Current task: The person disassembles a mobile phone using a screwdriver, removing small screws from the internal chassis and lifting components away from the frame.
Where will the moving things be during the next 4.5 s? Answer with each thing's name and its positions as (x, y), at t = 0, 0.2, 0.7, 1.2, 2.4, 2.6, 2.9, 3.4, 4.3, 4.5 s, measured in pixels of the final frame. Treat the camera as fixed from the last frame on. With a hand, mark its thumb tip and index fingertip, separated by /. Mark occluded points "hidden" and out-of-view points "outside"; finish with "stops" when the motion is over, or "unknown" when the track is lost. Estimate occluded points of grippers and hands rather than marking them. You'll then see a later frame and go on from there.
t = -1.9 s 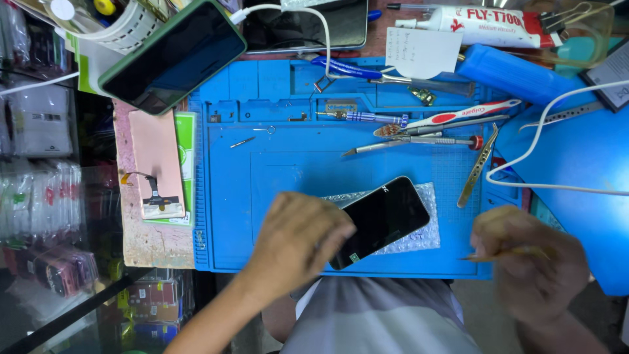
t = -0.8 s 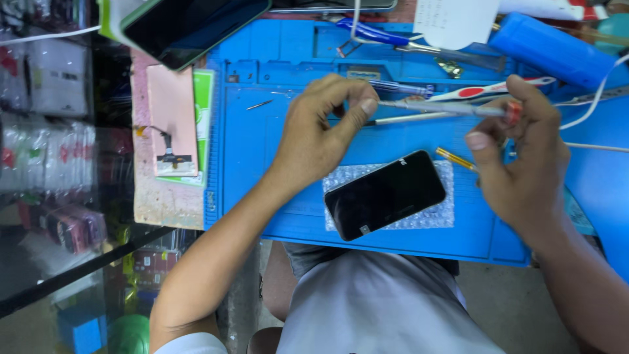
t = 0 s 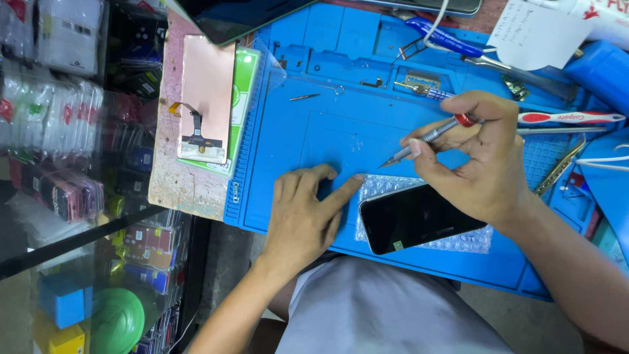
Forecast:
silver screwdriver with red cap: (430, 137) (426, 145) (420, 142) (437, 122) (443, 138) (441, 140) (441, 140) (439, 144) (442, 150) (439, 154)
left hand: (337, 206)/(358, 179) (346, 204)/(362, 180) (347, 201)/(362, 181) (360, 163)/(370, 152) (343, 142)/(361, 145) stops
right hand: (418, 140)/(457, 102) (411, 148)/(443, 116) (411, 144)/(444, 113) (444, 107)/(478, 91) (438, 136)/(494, 117) (433, 139)/(488, 121) (433, 137)/(488, 121) (429, 145)/(480, 129) (427, 148)/(477, 131) (424, 155)/(470, 135)

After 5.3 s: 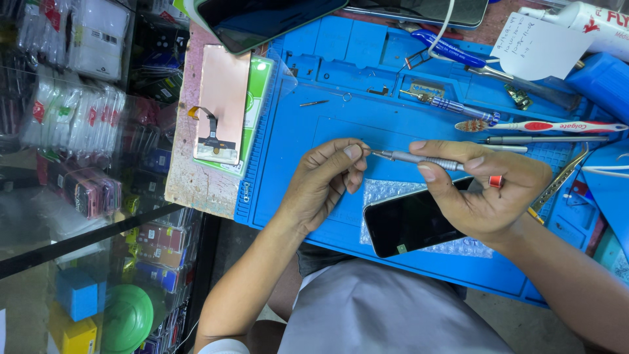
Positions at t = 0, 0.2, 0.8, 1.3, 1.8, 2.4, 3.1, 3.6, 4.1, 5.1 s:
black smartphone with liftable screen: (425, 218) (425, 218) (429, 213) (444, 240) (425, 233) (418, 221) (418, 220) (418, 218) (418, 216) (424, 210)
silver screwdriver with red cap: (438, 164) (439, 163) (557, 192) (590, 235) (505, 229) (485, 214) (476, 210) (475, 210) (469, 216) (551, 200)
left hand: (352, 148)/(366, 150) (350, 147)/(367, 150) (387, 259)/(390, 193) (393, 269)/(397, 217) (378, 210)/(395, 197) (376, 198)/(397, 186) (376, 197)/(396, 187) (376, 197)/(397, 186) (377, 199)/(396, 186) (388, 220)/(397, 193)
right hand: (426, 164)/(461, 145) (426, 164)/(465, 144) (541, 189)/(544, 178) (566, 247)/outside (483, 227)/(581, 234) (460, 208)/(528, 209) (457, 206)/(523, 210) (453, 206)/(519, 209) (443, 213)/(500, 219) (519, 204)/outside

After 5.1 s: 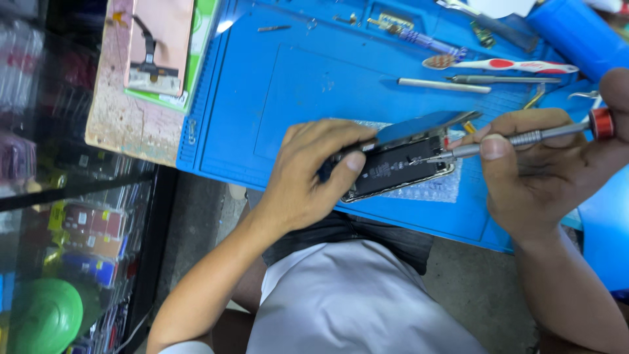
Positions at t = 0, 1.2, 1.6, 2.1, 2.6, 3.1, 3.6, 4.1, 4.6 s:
black smartphone with liftable screen: (395, 162) (407, 165) (407, 165) (407, 165) (405, 168) (407, 170) (404, 172) stops
silver screwdriver with red cap: (516, 141) (442, 54) (434, 45) (419, 70) (416, 84) (428, 86) stops
small metal bracket: (415, 160) hidden hidden hidden (287, 73) stops
left hand: (359, 160)/(368, 133) (350, 102)/(346, 94) (320, 109)/(332, 77) (274, 86)/(285, 49) (390, 199)/(399, 134) (380, 190)/(398, 136) (377, 194)/(395, 136) (372, 194)/(397, 142) (374, 191)/(398, 143)
right hand: (488, 140)/(597, 86) (439, 45)/(433, 58) (424, 50)/outside (427, 55)/(445, 25) (437, 87)/(438, 67) (459, 302)/(431, 291) (452, 206)/(468, 144) (445, 198)/(453, 134) (453, 199)/(447, 131)

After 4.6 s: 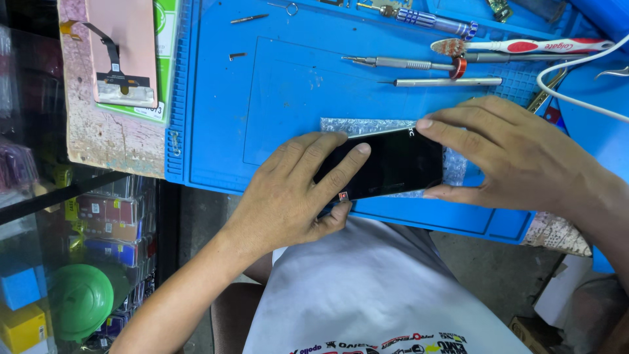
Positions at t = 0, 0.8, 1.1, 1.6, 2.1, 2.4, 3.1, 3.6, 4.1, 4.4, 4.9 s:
gold screwdriver: (495, 122) (495, 122) (495, 122) (495, 122) (495, 122) (495, 122) (495, 122) (519, 110) (559, 166) stops
small metal bracket: (237, 56) (237, 56) (237, 56) (237, 56) (237, 56) (237, 56) hidden hidden (375, 126) (395, 153) (405, 163)
left hand: (342, 195)/(364, 146) (350, 206)/(362, 142) (351, 183)/(351, 142) (348, 157)/(354, 137) (353, 158)/(356, 137) (354, 173)/(355, 141) (234, 55)/(225, 43) (289, 74)/(277, 66) (359, 135)/(349, 86) (382, 159)/(381, 100) (396, 177)/(402, 150)
right hand: (431, 196)/(426, 123) (441, 193)/(433, 126) (470, 187)/(495, 149) (374, 206)/(374, 162) (370, 207)/(378, 155) (385, 216)/(377, 175) (517, 144)/(536, 128) (494, 136)/(508, 123) (413, 158)/(408, 133) (408, 167)/(415, 157) (418, 168)/(426, 160)

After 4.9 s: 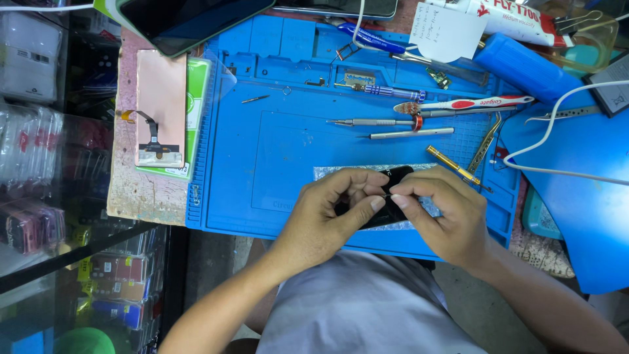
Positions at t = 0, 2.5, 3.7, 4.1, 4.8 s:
left hand: (378, 202)/(381, 182) (355, 223)/(352, 192) (356, 175)/(360, 166) stops
right hand: (396, 197)/(401, 189) (399, 182)/(403, 174) (403, 199)/(404, 189) (384, 192)/(386, 183) (385, 213)/(379, 190)

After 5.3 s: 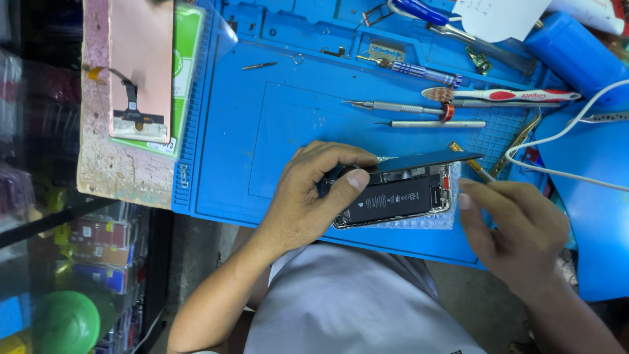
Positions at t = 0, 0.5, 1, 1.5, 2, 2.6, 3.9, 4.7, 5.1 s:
gold screwdriver: (474, 165) (474, 165) (474, 165) (474, 165) (474, 165) (474, 165) hidden (451, 187) (438, 179)
left hand: (362, 177)/(369, 162) (363, 169)/(371, 156) (361, 170)/(367, 156) (359, 170)/(365, 156) (357, 170)/(363, 157) (359, 172)/(364, 157) (226, 113)/(222, 101) (326, 127)/(336, 136) (339, 132)/(351, 143)
right hand: (457, 201)/(458, 189) (403, 209)/(387, 179) (401, 206)/(383, 178) (396, 205)/(381, 178) (389, 204)/(379, 178) (404, 221)/(404, 199) unknown

